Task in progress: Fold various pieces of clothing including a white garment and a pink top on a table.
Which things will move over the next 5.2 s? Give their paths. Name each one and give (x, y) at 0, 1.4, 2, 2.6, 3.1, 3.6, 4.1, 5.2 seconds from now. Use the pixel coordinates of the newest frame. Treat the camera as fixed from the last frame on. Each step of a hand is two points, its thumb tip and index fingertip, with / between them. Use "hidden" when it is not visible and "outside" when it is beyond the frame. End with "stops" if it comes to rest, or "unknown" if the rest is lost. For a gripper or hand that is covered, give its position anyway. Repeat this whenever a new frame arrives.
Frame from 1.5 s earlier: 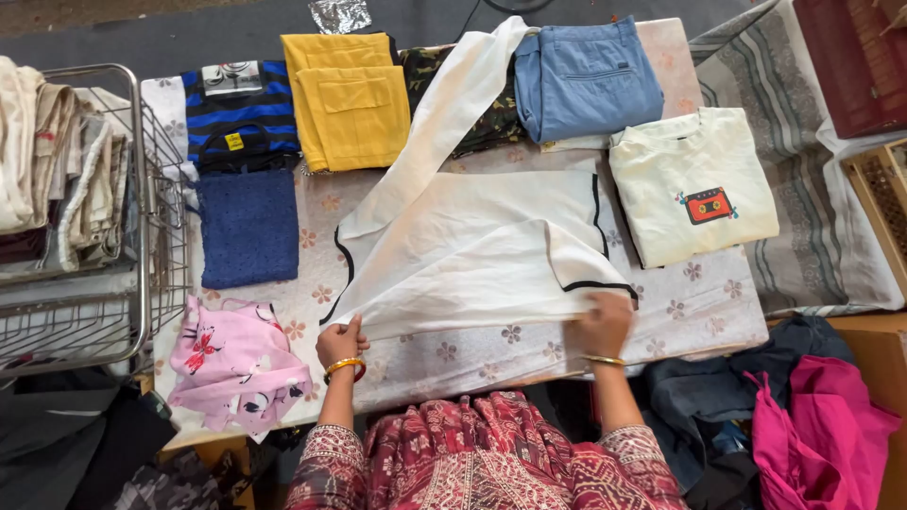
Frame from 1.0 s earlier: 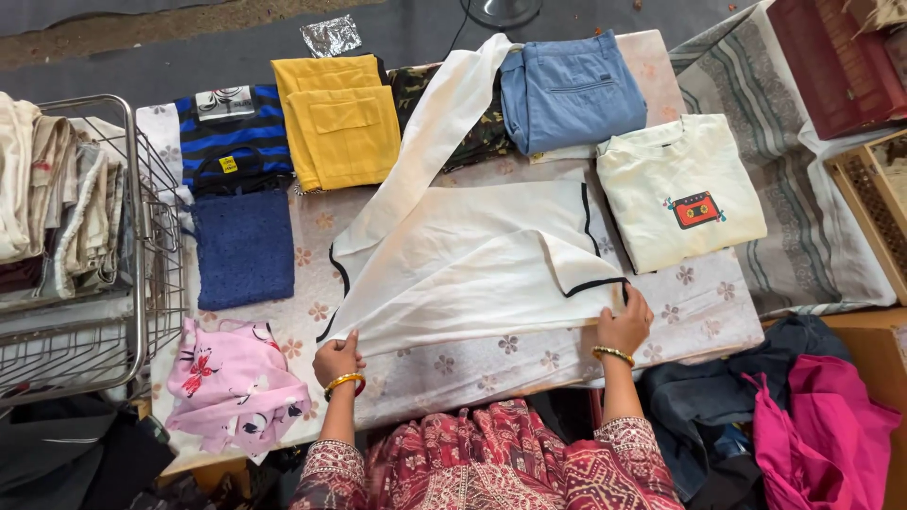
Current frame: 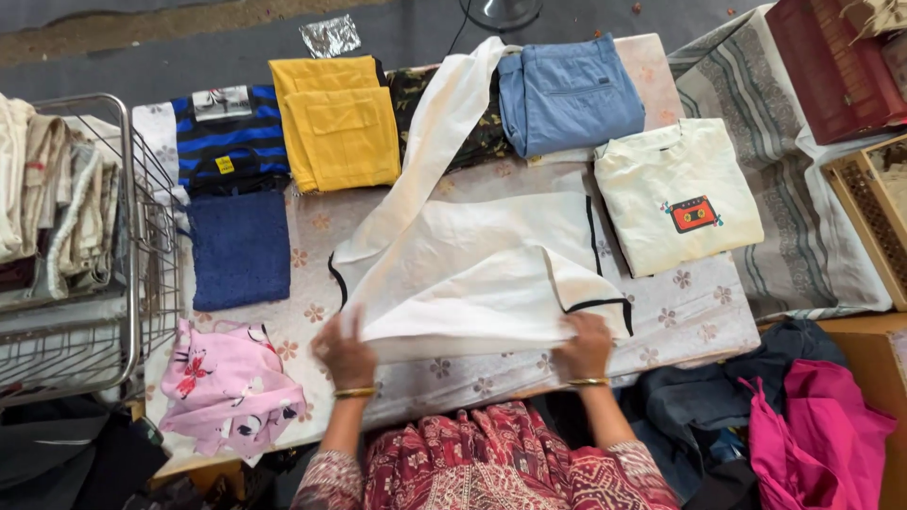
left hand: (353, 343)/(357, 304) (369, 346)/(378, 338) (379, 353)/(382, 348) (386, 345)/(376, 345) (388, 345)/(378, 345) (392, 342)/(382, 340) (471, 332)/(479, 306) (467, 346)/(477, 319)
right hand: (572, 337)/(566, 321) (612, 327)/(639, 320) (626, 321)/(636, 300) (592, 296)/(582, 293) (607, 330)/(600, 322) (481, 333)/(473, 317) (490, 340)/(483, 311) (516, 332)/(512, 313)

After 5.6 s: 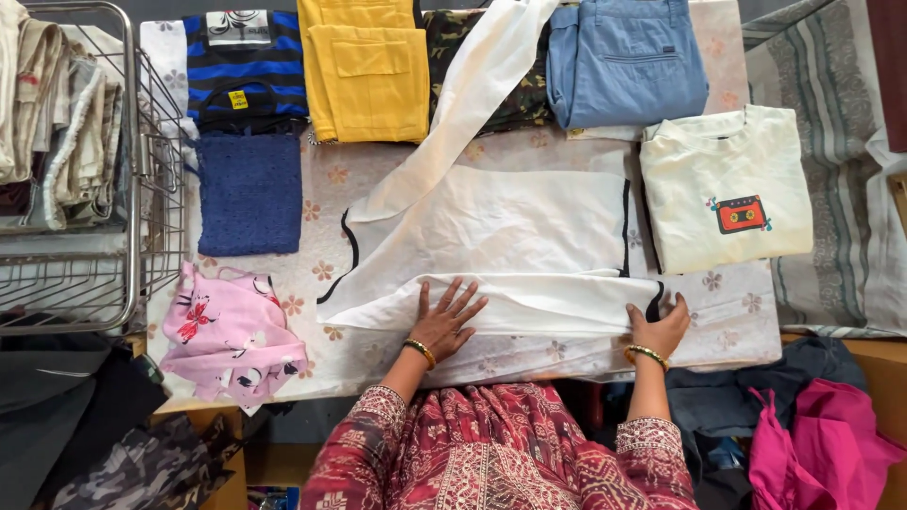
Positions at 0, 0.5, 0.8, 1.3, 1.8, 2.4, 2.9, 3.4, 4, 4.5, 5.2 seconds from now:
left hand: (474, 329)/(484, 300) (473, 330)/(483, 298) (472, 330)/(482, 298) (482, 329)/(505, 300) (546, 354)/(563, 313) (544, 355)/(562, 314) (545, 355)/(562, 314) (557, 327)/(556, 296) (486, 313)/(477, 277) (389, 338)/(393, 303) (356, 332)/(382, 314)
right hand: (630, 304)/(676, 295) (575, 319)/(585, 314) (579, 306)/(577, 298) (599, 284)/(577, 279) (594, 284)/(587, 281) (592, 296)/(591, 290) (603, 286)/(596, 289) (590, 273)/(599, 266) (549, 315)/(564, 284) (577, 339)/(567, 305) (613, 323)/(593, 305)

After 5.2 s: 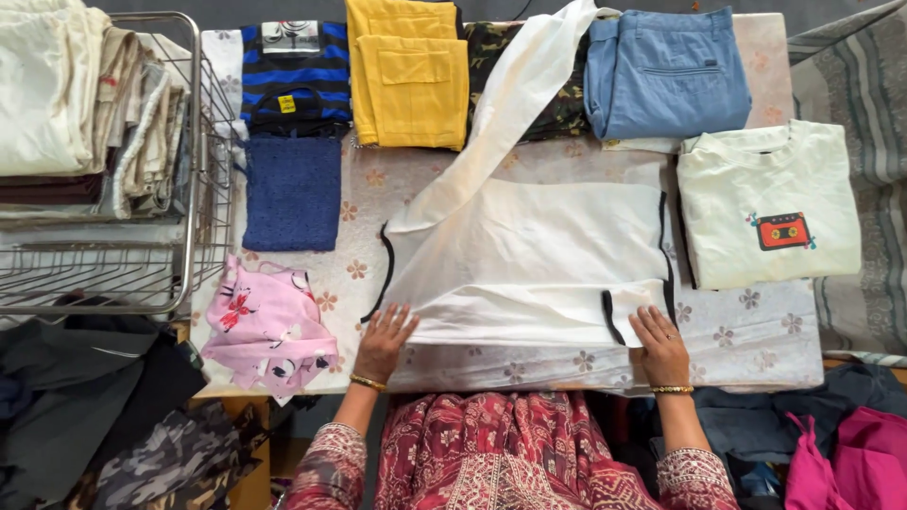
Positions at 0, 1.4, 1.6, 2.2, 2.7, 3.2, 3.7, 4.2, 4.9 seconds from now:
white long-sleeved top with black trim: (524, 262) (522, 263) (524, 262) (524, 278) (524, 283) (532, 289) (533, 296) stops
left hand: (393, 329)/(418, 313) (416, 214)/(411, 182) (457, 188)/(456, 171) (428, 293)/(428, 290) (423, 296)/(420, 286) (417, 294)/(415, 286) (416, 294)/(415, 287) (418, 294)/(419, 292) (420, 295)/(421, 293)
right hand: (652, 334)/(631, 314) (415, 359)/(398, 330) (418, 359)/(409, 335) (453, 320)/(448, 316) (613, 214)/(604, 185) (649, 269)/(646, 263) (653, 293)/(649, 287) (665, 243)/(677, 239) (682, 256)/(690, 233)

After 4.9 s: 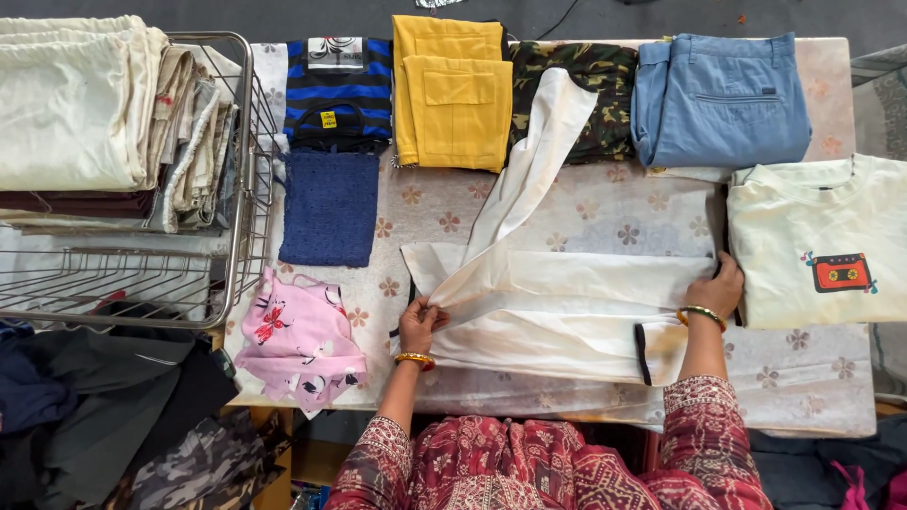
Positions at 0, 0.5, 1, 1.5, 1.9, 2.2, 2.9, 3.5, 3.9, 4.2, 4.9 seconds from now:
white long-sleeved top with black trim: (557, 312) (556, 308) (550, 313) (541, 312) stops
right hand: (712, 275)/(722, 252) (517, 213)/(521, 195) (585, 304)/(579, 289) (632, 282)/(639, 279) (681, 357)/(673, 348) (665, 365)/(666, 353) (710, 370)/(713, 366) (723, 366)/(727, 355) (730, 324)/(748, 313) (695, 336)/(714, 319) (790, 359)/(785, 354)

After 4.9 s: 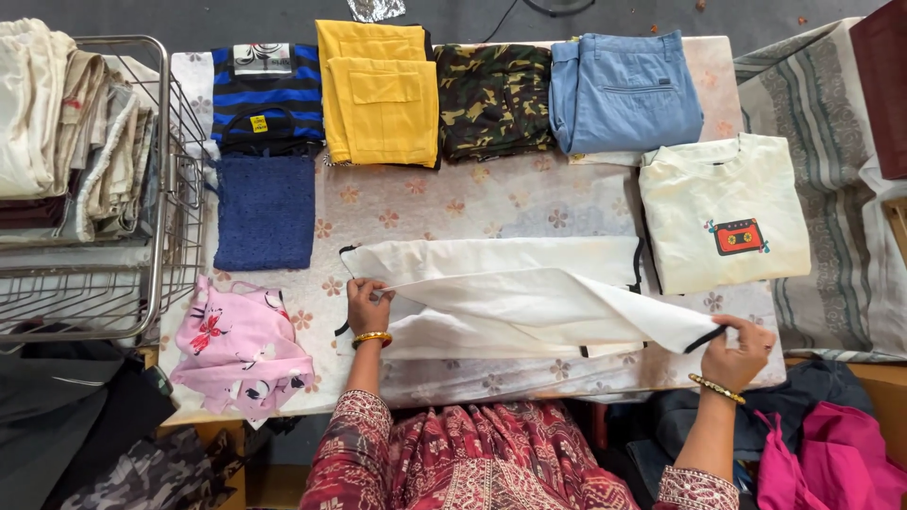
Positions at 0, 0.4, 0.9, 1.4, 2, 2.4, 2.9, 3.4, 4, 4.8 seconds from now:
left hand: (393, 293)/(385, 289) (389, 287)/(382, 287) (394, 290)/(376, 263) (401, 281)/(387, 270) (399, 282)/(385, 271) (399, 283)/(385, 272) (388, 288)/(384, 284) (398, 285)/(388, 279) (399, 280)/(395, 268) (391, 267)/(383, 266)
right hand: (723, 325)/(718, 321) (725, 290)/(722, 284) (720, 255)/(715, 241) (737, 266)/(733, 256) (711, 271)/(706, 261) (699, 271)/(702, 260) (701, 308)/(702, 303) (782, 324)/(785, 320) (710, 308)/(718, 312) (418, 396)/(408, 349)

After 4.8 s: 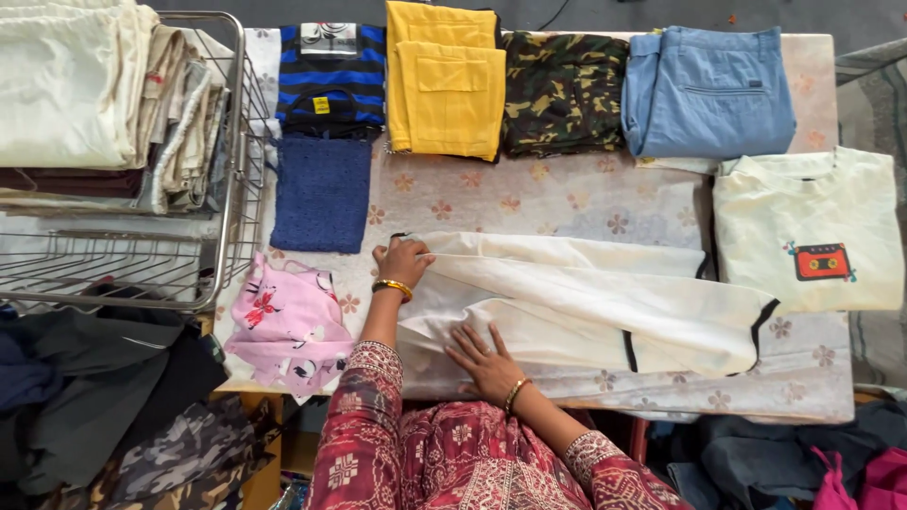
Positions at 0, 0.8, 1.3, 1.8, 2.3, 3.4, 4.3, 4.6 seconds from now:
white long-sleeved top with black trim: (553, 300) (547, 297) (538, 296) (533, 294) (533, 293) (525, 296) (534, 295) (535, 297)
left hand: (434, 259)/(426, 257) (526, 309)/(536, 281) (556, 333)/(573, 303) (559, 280)/(558, 269) (593, 323)/(619, 304) (659, 283)/(679, 287) (630, 334)/(655, 305) (595, 343)/(610, 312)
right hand: (455, 391)/(448, 343) (545, 302)/(542, 288) (724, 336)/(731, 342) (743, 318)/(750, 320) (713, 321)/(739, 305) (647, 345)/(670, 336) (660, 320)/(708, 307) (666, 315)/(690, 308)

